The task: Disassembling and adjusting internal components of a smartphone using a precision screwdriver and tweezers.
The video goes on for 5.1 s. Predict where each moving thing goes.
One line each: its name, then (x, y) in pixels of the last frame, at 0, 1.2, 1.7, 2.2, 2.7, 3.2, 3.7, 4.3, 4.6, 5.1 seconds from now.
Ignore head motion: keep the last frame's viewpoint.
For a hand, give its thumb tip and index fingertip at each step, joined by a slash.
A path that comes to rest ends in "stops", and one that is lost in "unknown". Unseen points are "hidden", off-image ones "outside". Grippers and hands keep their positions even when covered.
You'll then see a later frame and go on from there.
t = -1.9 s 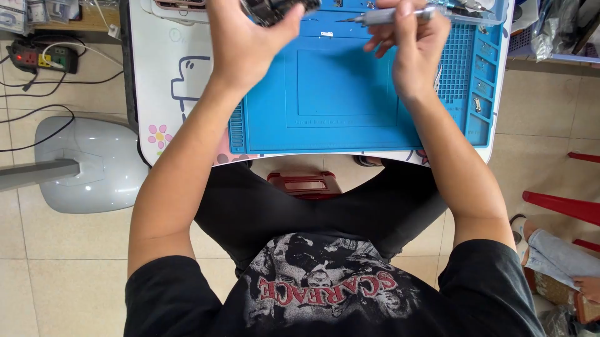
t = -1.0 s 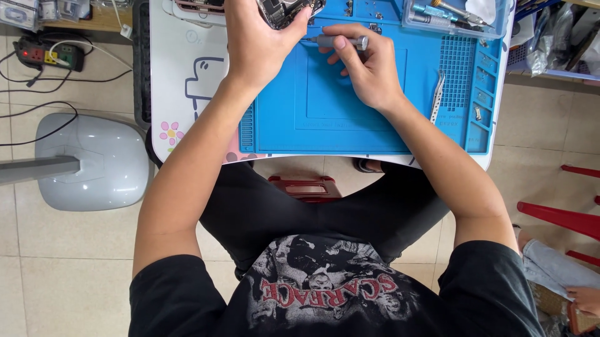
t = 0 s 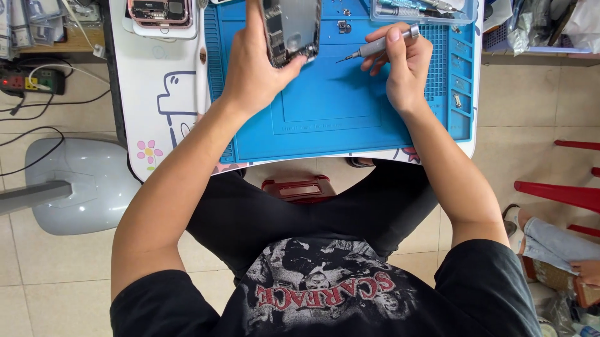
opened smartphone chassis: (292, 26) (311, 30) (313, 29) (310, 29) stops
silver precision screwdriver: (381, 45) (378, 51) (374, 51) (382, 52) (377, 62) (374, 59) (375, 58) (375, 58) (374, 58) (380, 57)
left hand: (311, 59)/outside (331, 76)/(328, 59) (331, 69)/(326, 62) (331, 68)/(327, 63) (331, 69)/(326, 64) (331, 68)/(327, 64) (331, 68)/(326, 65) (331, 68)/(327, 65) (330, 67)/(326, 65) (323, 63)/(324, 57)
right hand: (394, 34)/(370, 42) (395, 39)/(363, 46) (387, 41)/(359, 46) (392, 45)/(371, 46) (370, 63)/(364, 57) (366, 60)/(360, 54) (368, 58)/(362, 53) (368, 58)/(361, 52) (366, 58)/(361, 54) (377, 56)/(366, 51)

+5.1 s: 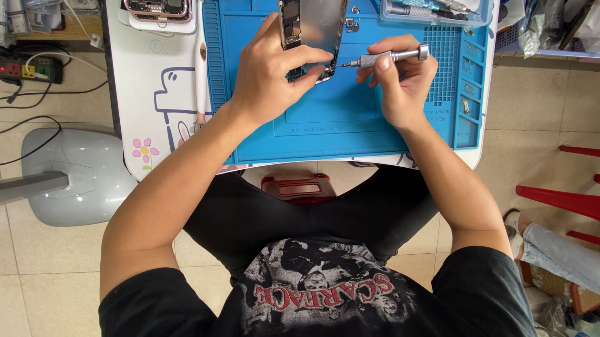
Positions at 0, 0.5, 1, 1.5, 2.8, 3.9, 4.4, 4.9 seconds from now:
opened smartphone chassis: (312, 29) (318, 34) (320, 37) (320, 37) (328, 34) (327, 36) (325, 29) (330, 29)
silver precision screwdriver: (386, 58) (382, 57) (372, 68) (366, 70) (358, 68) (357, 68) (355, 64) (358, 69)
left hand: (326, 62)/(328, 57) (321, 64)/(315, 14) (325, 67)/outside (324, 81)/(296, 10) (328, 77)/(317, 16) (328, 78)/(310, 2) (327, 76)/(315, 6) (328, 76)/(315, 8)
right hand: (383, 58)/(372, 52) (389, 49)/(382, 49) (380, 57)/(371, 59) (371, 60)/(364, 63) (357, 59)/(355, 67) (357, 58)/(354, 65) stops

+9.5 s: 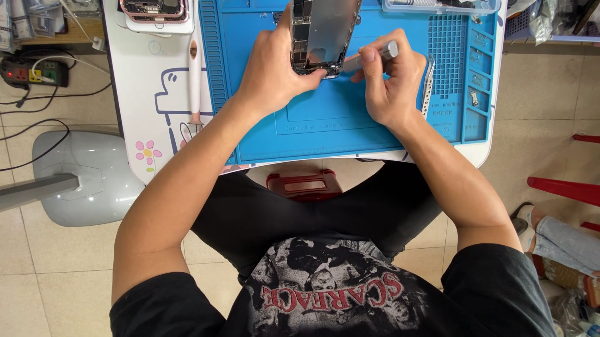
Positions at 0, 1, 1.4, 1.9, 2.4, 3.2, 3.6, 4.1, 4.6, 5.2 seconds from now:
left hand: (330, 74)/(313, 9) (329, 75)/(315, 16) (329, 74)/(314, 16) (330, 75)/(314, 12) (329, 75)/(315, 15) (331, 76)/(312, 8) (330, 76)/(310, 4) (330, 76)/(323, 16) (332, 76)/(324, 20) (328, 76)/(308, 11)

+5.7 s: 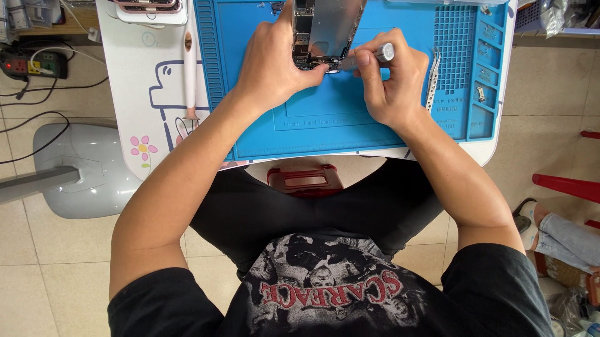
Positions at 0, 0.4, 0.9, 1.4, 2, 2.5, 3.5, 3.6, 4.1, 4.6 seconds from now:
silver precision screwdriver: (363, 58) (362, 58) (357, 56) (337, 47) (335, 44) (337, 49) (332, 56) (333, 51) (340, 48) (339, 46)
left hand: (330, 69)/(312, 7) (329, 69)/(311, 2) (330, 69)/outside (327, 66)/(318, 1) (326, 68)/(323, 3) (326, 67)/outside (325, 67)/(322, 19) (323, 68)/(321, 20) (323, 68)/(318, 21) (324, 66)/(316, 28)
right hand: (364, 51)/(359, 53) (362, 52)/(359, 55) (350, 47)/(351, 55) (338, 45)/(346, 38) (341, 34)/(340, 23) (346, 41)/(338, 27) (323, 53)/(332, 42) (334, 42)/(337, 35) (349, 36)/(345, 23) (340, 35)/(345, 27)

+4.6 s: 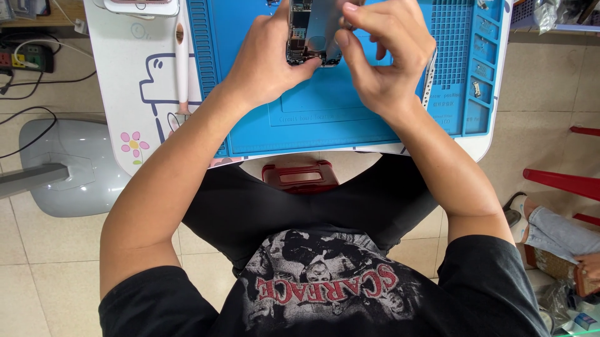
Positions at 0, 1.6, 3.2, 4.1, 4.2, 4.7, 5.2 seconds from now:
opened smartphone chassis: (319, 21) (327, 20) (291, 1) (343, 22) (380, 44) (362, 103) (354, 108)
silver precision screwdriver: (338, 37) (339, 50) hidden hidden hidden hidden hidden
left hand: (322, 60)/(314, 19) (321, 59)/(325, 16) (308, 26)/outside (299, 57)/(303, 10) (288, 56)/(311, 18) (295, 2)/(292, 12) (326, 56)/(318, 63)
right hand: (339, 27)/(345, 18) (332, 38)/(347, 43) outside (415, 2)/(405, 7) outside/(427, 5) (333, 63)/(339, 53) (323, 61)/(334, 51)

